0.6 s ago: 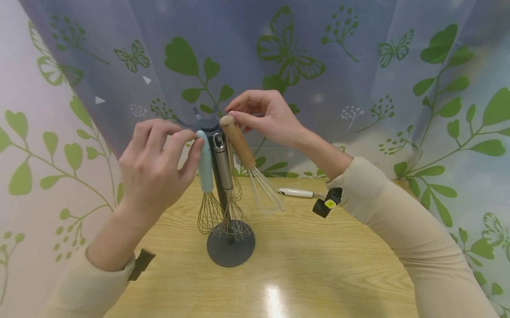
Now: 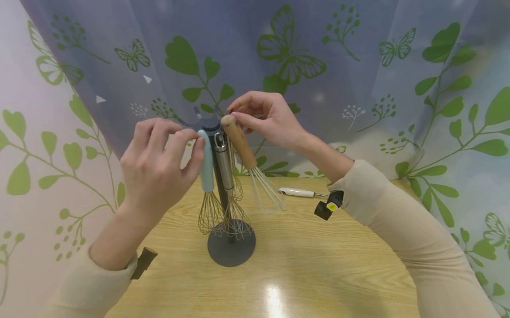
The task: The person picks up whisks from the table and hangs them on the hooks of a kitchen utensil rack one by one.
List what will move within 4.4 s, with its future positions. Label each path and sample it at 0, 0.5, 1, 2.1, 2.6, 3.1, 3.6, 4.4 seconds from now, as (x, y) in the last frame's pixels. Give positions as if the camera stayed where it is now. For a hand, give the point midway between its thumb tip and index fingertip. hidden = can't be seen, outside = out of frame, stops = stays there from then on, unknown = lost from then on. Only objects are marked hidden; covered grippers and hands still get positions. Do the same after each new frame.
wooden-handled whisk: (252, 166) (252, 169) (250, 177) (241, 189) stops
dark gray utensil rack: (223, 196) (223, 196) (227, 198) (230, 197) stops
left hand: (196, 138) (196, 137) (194, 134) (194, 131) (196, 130) stops
right hand: (235, 119) (238, 119) (243, 124) (247, 128) (250, 131) (253, 133) (254, 135) (267, 153)

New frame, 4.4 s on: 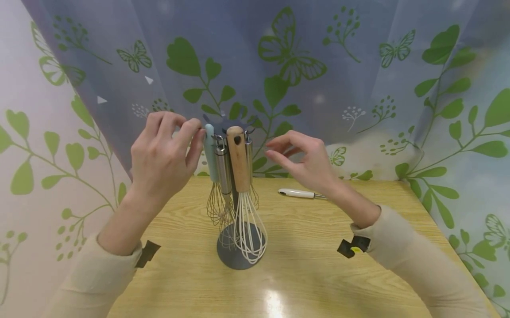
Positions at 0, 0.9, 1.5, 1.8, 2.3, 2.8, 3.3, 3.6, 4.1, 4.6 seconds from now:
white-handled small whisk: (312, 195) (312, 195) (312, 195) (312, 195) (312, 195) (312, 195) (287, 191) (287, 191) (288, 192) (291, 195)
right hand: (268, 153) (277, 177) (281, 183) (284, 185) (286, 185) (288, 185) (289, 185) (290, 186) (288, 190) (291, 193)

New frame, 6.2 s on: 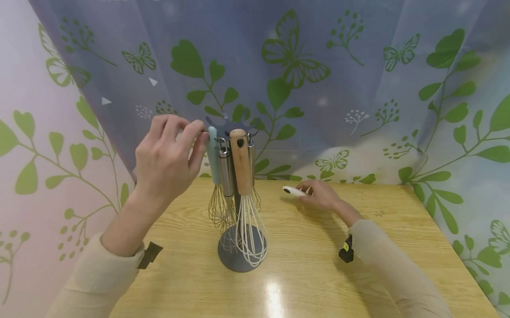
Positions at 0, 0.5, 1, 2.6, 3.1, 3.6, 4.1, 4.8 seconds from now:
white-handled small whisk: (300, 193) (303, 191) (304, 188) (296, 184) (290, 183) (284, 184) (282, 180) (280, 174)
right hand: (296, 193) (296, 188) (294, 185) (286, 174) (282, 172) (278, 171) (277, 167) (276, 160)

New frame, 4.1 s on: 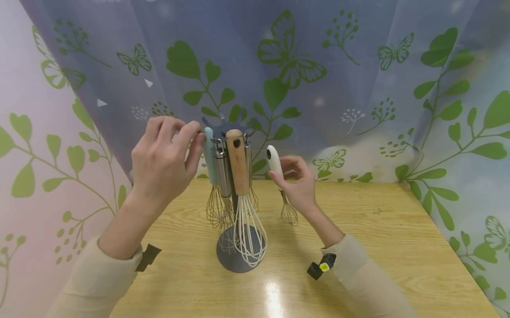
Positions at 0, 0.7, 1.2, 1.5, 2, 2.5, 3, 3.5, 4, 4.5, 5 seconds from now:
white-handled small whisk: (280, 180) (278, 174) (276, 170) (276, 164) (275, 159) (274, 153) (274, 151) (272, 151) (271, 151) (270, 153) (264, 154)
right hand: (275, 167) (274, 160) (272, 155) (272, 151) (272, 146) (271, 142) (268, 139) (264, 140) (263, 141) (259, 143) (257, 145)

